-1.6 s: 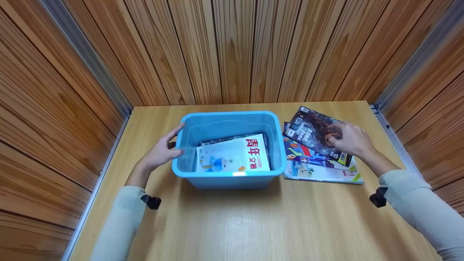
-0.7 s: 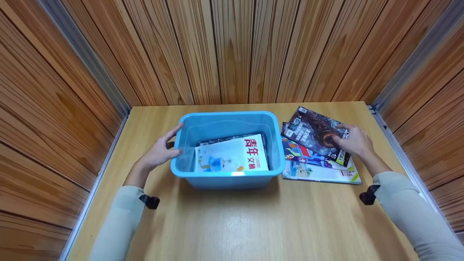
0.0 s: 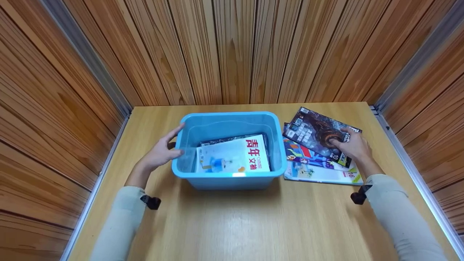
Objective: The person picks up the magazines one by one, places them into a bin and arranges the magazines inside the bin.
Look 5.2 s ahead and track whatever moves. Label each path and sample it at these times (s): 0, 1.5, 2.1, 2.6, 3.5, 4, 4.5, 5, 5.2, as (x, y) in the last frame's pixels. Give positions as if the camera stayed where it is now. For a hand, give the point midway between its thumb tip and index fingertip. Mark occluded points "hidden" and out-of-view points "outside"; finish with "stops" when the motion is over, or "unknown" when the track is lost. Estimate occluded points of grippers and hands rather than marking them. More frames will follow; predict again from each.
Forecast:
dark sci-fi cover magazine: (321, 136) (321, 136) (323, 134) (323, 132) (323, 130) (324, 125) stops
right hand: (341, 134) (343, 142) (347, 138) (343, 132) (345, 127) (346, 125) stops

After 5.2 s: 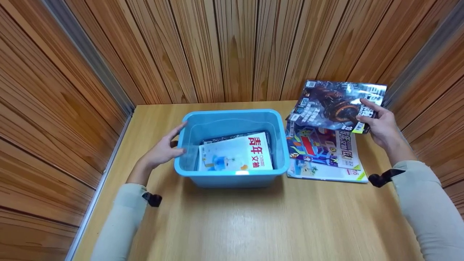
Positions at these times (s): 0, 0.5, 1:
left hand: (189, 135) (191, 136) (204, 145)

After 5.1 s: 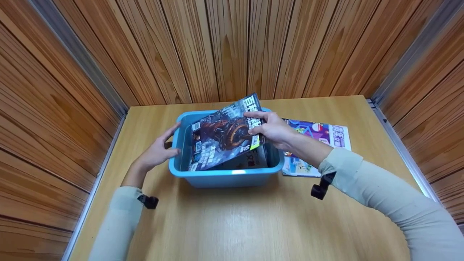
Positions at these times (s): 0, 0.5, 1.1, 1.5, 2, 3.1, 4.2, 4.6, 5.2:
dark sci-fi cover magazine: (225, 135) (225, 136) (223, 141) (223, 144) (226, 145) (230, 153) stops
right hand: (250, 122) (249, 125) (242, 128) (240, 133) (240, 135) (254, 126) (267, 119) (278, 118) (304, 121)

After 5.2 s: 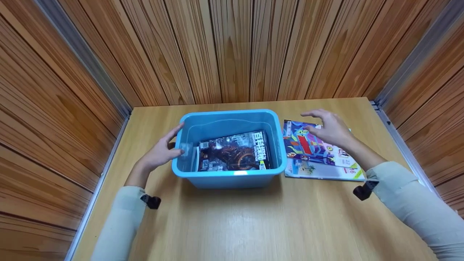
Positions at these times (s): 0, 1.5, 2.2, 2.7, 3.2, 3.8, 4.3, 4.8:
right hand: (307, 122) (339, 130) (337, 139) (337, 144) (336, 144) (341, 142) (346, 138) (341, 133)

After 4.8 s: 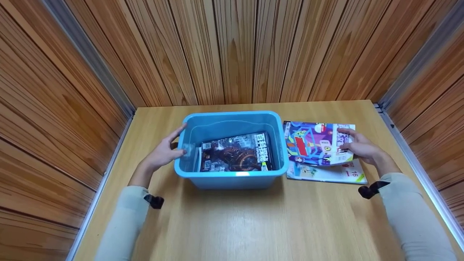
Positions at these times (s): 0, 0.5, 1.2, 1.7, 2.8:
purple cartoon cover magazine: (320, 144) (317, 141) (316, 136) (317, 133) (328, 106)
right hand: (344, 136) (340, 136) (339, 132) (341, 131) (358, 106)

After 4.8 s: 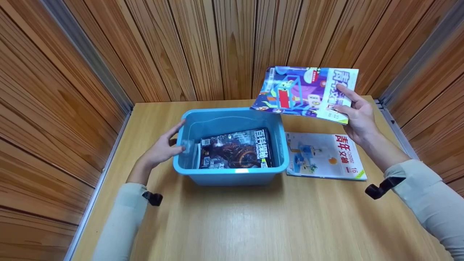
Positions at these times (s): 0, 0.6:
left hand: (188, 133) (207, 118)

